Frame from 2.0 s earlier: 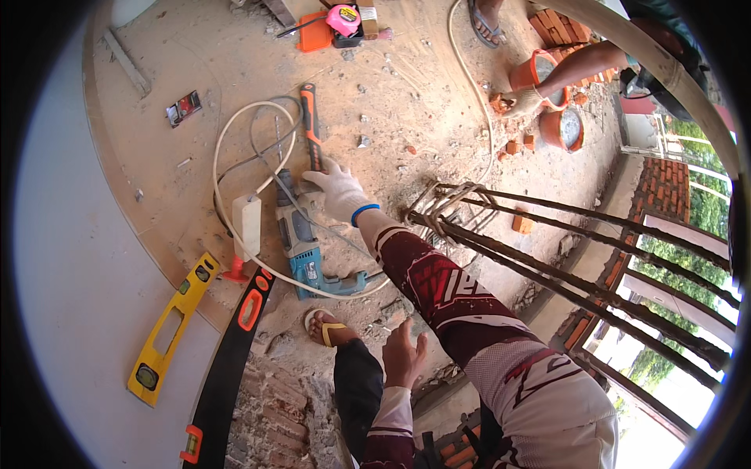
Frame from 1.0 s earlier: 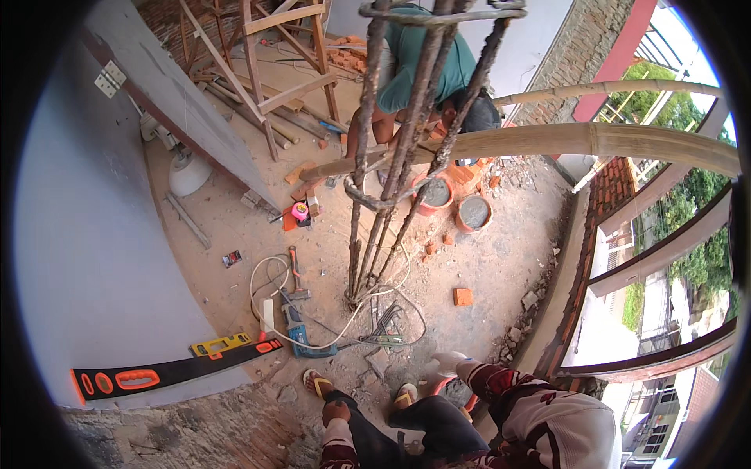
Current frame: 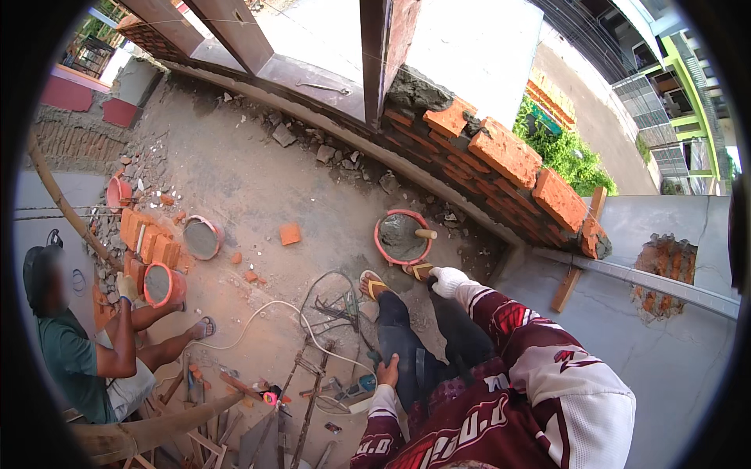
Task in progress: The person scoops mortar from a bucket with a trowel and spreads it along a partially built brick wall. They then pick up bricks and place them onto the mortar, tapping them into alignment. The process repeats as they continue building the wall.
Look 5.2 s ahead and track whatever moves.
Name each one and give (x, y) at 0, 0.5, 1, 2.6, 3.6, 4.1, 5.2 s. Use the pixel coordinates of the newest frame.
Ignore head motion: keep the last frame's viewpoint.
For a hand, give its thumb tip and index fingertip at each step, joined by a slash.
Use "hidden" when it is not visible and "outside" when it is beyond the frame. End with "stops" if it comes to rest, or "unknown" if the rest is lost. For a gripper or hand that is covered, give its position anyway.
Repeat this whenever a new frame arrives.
trowel with wooden handle: (417, 233) (410, 238) (420, 230) (402, 259) (498, 148) (452, 208) (400, 261)
left hand: (397, 354)/(384, 358) (407, 344)/(377, 338) (407, 346)/(382, 341) (405, 349)/(384, 345) (390, 330)/(369, 326) (396, 333)/(376, 330) (402, 352)/(382, 347)
right hand: (438, 285)/(433, 278) (409, 247)/(415, 244) (425, 244)/(429, 241) (403, 263)/(408, 266) (505, 175)/(505, 172) (458, 240)/(462, 219) (398, 265)/(406, 266)

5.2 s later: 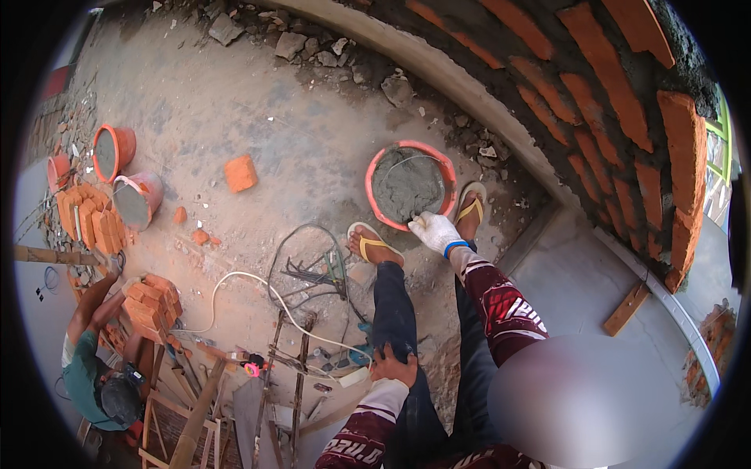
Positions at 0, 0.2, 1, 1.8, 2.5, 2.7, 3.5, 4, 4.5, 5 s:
trowel with wooden handle: (413, 216) (415, 217) (669, 220) (455, 193) (443, 176) (430, 192) (412, 213) (424, 196) (419, 205) (406, 180)
left hand: (411, 357)/(384, 343) (409, 356)/(382, 343) (402, 337)/(374, 326) (412, 347)/(386, 336) (406, 305)/(381, 290) (384, 220)/(364, 216) (380, 217)/(375, 219) (408, 359)/(387, 344) stops
right hand: (411, 223)/(421, 221) (414, 227)/(421, 225) (673, 265)/(660, 252) (467, 219)/(470, 211) (450, 194)/(455, 180) (442, 203)/(444, 199) (441, 212)/(424, 226) (426, 211)/(433, 204) (427, 224)/(429, 214) (422, 201)/(420, 180)

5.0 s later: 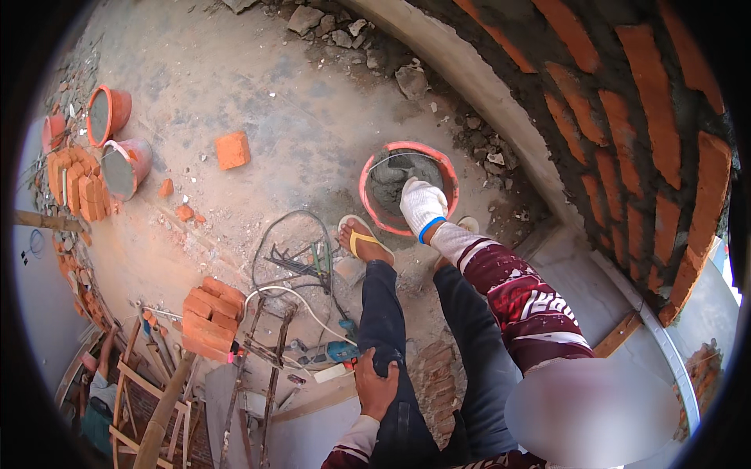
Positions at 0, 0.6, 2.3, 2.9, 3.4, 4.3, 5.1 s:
trowel with wooden handle: (406, 177) (426, 197) (416, 233) (688, 289) (642, 292) (438, 182) (402, 222)
left hand: (393, 363)/(372, 349) (392, 360)/(373, 346) (387, 358)/(368, 345) (381, 336)/(359, 327) (381, 339)/(361, 330) (379, 356)/(363, 345) (382, 357)/(366, 347)
right hand: (421, 201)/(421, 179) (437, 209)/(439, 204) (424, 252)/(429, 245) (682, 323)/(678, 307) (607, 324)/(637, 308) (441, 211)/(445, 204) (400, 234)/(409, 232)

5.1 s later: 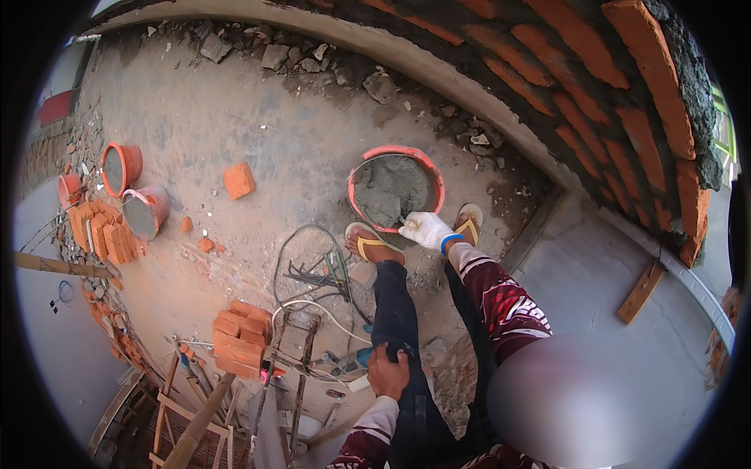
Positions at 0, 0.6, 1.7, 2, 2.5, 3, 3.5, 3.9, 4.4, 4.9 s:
orange mortar bucket with wire handle: (395, 189) (395, 189) (395, 189) (395, 189) (402, 185) (380, 240) (480, 368) outside (652, 435) (665, 377)
trowel with wooden handle: (400, 219) (518, 241) (457, 207) (395, 180) (419, 204) (407, 262) (518, 325) (504, 435) (600, 373) (608, 389)
left hand: (400, 352)/(385, 345) (400, 334)/(380, 326) (397, 328)/(379, 318) (376, 245)/(364, 243) (385, 218)/(377, 220) (351, 278)/(343, 281) (354, 352)/(341, 359) (422, 453)/(407, 468) (537, 453)/outside (579, 397)/(577, 399)
right hand: (399, 230)/(409, 227) (539, 273)/(534, 270) (464, 239)/(470, 229) (409, 200)/(411, 192) (432, 215)/(435, 207) (414, 273)/(419, 263) (528, 373)/(539, 352) (510, 456)/(507, 424) (595, 397)/(596, 371) (607, 410)/(598, 387)

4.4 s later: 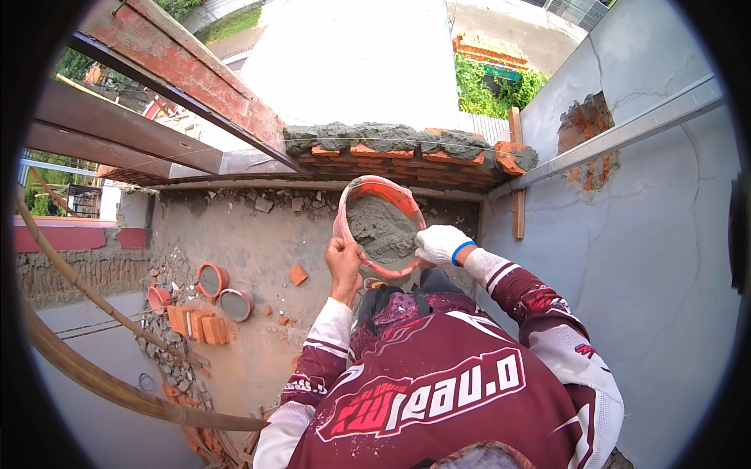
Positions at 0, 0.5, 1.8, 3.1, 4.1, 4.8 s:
orange mortar bucket with wire handle: (379, 225) (413, 219) (407, 230) (412, 218) (368, 236) (369, 231)
trowel with wooden handle: (411, 242) (434, 250) (437, 227) (421, 250) (506, 172) (445, 202)
left hand: (355, 247)/(348, 246) (384, 243)/(375, 240) (380, 248)/(372, 248) (378, 228)/(368, 228) (337, 256)/(327, 254) (340, 248)/(331, 247)
right hand: (419, 252)/(426, 248) (441, 258)/(444, 257) (448, 246)/(453, 236) (425, 259)/(428, 256) (490, 171)/(490, 176) (436, 218)/(435, 216)

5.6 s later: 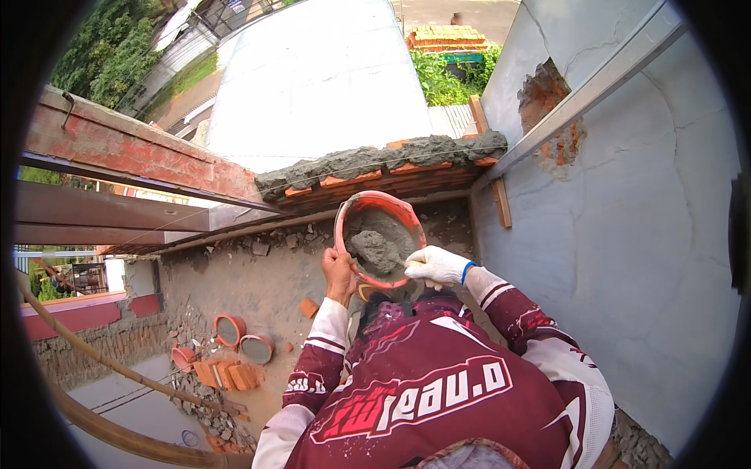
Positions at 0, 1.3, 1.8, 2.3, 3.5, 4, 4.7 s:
orange mortar bucket with wire handle: (379, 239) (347, 261) (316, 310) (304, 328) (304, 327) (304, 333) (276, 327)
trowel with wooden handle: (394, 259) (417, 163) (424, 171) (418, 174) (454, 146) (408, 146) (411, 184)
left hand: (351, 255)/(339, 257) (332, 288)/(324, 289) (311, 337)/(308, 335) (315, 355)/(306, 355) (317, 358)/(312, 359) (311, 358)/(307, 360) (276, 354)/(268, 352)
right hand: (410, 272)/(416, 278) (424, 173)/(430, 171) (424, 185)/(431, 185) (413, 185)/(424, 187) (458, 172)/(462, 170) (413, 159)/(418, 159) (406, 189)/(404, 193)

